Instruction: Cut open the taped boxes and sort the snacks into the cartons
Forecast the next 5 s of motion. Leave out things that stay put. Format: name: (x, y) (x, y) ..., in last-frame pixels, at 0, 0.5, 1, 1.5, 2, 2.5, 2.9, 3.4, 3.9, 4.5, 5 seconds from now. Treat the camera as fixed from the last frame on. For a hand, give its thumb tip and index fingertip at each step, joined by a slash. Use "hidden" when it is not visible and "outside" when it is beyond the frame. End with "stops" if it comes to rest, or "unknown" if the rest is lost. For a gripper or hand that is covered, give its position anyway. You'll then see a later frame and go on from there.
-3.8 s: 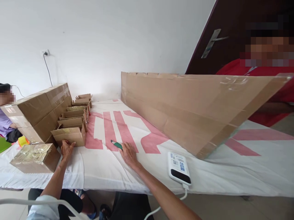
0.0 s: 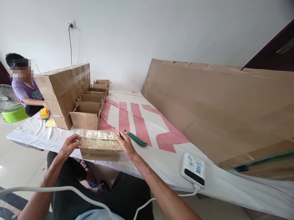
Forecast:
green utility knife: (136, 139) (136, 139) (136, 139) (136, 139) (136, 139) (134, 137) (134, 136) (134, 136) (113, 133) (96, 141) (95, 141)
left hand: (81, 143)/(81, 141) (82, 144)/(83, 142) (83, 143)/(84, 142) (83, 142)/(86, 144) (85, 142)/(84, 143) (85, 144)/(86, 140) (84, 144)/(86, 140) (84, 147)/(86, 142) (84, 149)/(85, 146) (84, 152)/(86, 147) (84, 152)/(87, 146)
right hand: (115, 134)/(113, 134) (116, 135)/(113, 133) (116, 135)/(114, 130) (116, 136)/(114, 130) (116, 133)/(112, 128) (125, 134)/(123, 132) (132, 145)/(132, 141) (137, 141)/(136, 140) (115, 134)/(115, 137) (100, 142)/(98, 142) (99, 141)/(98, 142)

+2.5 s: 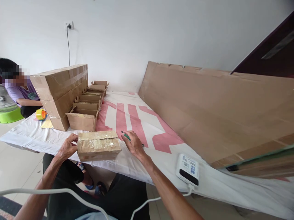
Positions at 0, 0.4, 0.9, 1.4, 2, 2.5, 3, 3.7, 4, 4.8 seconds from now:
green utility knife: (130, 139) (130, 138) (130, 138) (109, 135) (92, 144) (91, 143) (94, 142) (102, 138) (99, 141) (98, 143)
left hand: (82, 146)/(83, 142) (81, 146)/(82, 142) (80, 148)/(83, 144) (81, 151)/(81, 148) (80, 154)/(83, 149) (80, 154)/(84, 148) (81, 154)/(85, 144) (82, 156)/(87, 146) (81, 155)/(87, 145) (81, 155)/(87, 143)
right hand: (121, 135)/(120, 133) (129, 146)/(129, 143) (133, 142)/(132, 141) (112, 136)/(111, 138) (97, 143)/(95, 144) (96, 142)/(95, 143) (98, 143)/(100, 144) (107, 137)/(107, 140) (104, 141)/(103, 143) (103, 142)/(103, 144)

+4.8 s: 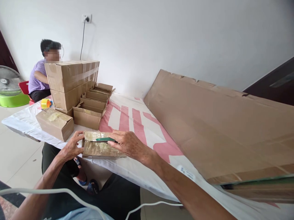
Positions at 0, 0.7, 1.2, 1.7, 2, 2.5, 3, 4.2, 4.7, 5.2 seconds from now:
green utility knife: (107, 140) (120, 139) (133, 140) (138, 145) (141, 144) (154, 151) stops
left hand: (84, 149)/(91, 138) (86, 151)/(93, 138) (85, 149)/(91, 136) (89, 144)/(90, 126) (90, 148)/(90, 125) (90, 148)/(91, 125) (92, 141)/(91, 124) (95, 126)/(92, 125) (97, 123)/(94, 123) (97, 122)/(96, 123)
right hand: (109, 140)/(109, 142) (120, 139)/(117, 140) (134, 139)/(136, 144) (138, 148)/(135, 145) (131, 142)/(130, 136) (115, 145)/(116, 131) (113, 148)/(112, 135) (99, 161)/(101, 144) (110, 134)/(108, 126) (105, 121)/(102, 123)

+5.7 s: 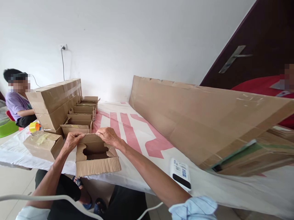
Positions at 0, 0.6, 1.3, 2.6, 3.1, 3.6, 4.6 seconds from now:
left hand: (85, 135)/(85, 137) (86, 133)/(86, 136) (89, 133)/(90, 134) (90, 158)/(92, 145) (88, 157)/(91, 159) (88, 158)/(90, 160) (92, 156)/(90, 162)
right hand: (96, 133)/(98, 138) (103, 132)/(104, 132) (100, 132)/(97, 132) (103, 132)/(99, 131) (98, 158)/(96, 151) (95, 157)/(96, 162) (96, 162)/(95, 160)

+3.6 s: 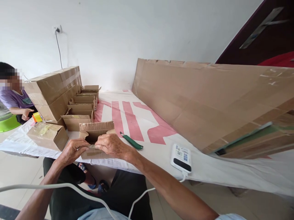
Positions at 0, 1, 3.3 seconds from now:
left hand: (89, 147)/(91, 149) (93, 144)/(91, 150) (87, 143)/(87, 129)
right hand: (96, 146)/(97, 150) (96, 150)/(96, 148) (98, 151)/(93, 151)

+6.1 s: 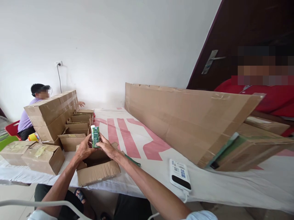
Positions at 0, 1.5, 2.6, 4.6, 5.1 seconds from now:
small green and white drink carton: (96, 137) (96, 135) (88, 145) (84, 134) (87, 126)
open cardboard carton: (74, 139) (74, 139) (74, 139) (83, 127) (85, 120)
left hand: (97, 149)/(95, 135) (96, 149)/(94, 130) (90, 153)/(88, 142) (86, 136)/(84, 132) (89, 128)/(86, 125)
right hand: (96, 144)/(92, 133) (98, 143)/(94, 127) (100, 152)/(96, 142) unknown

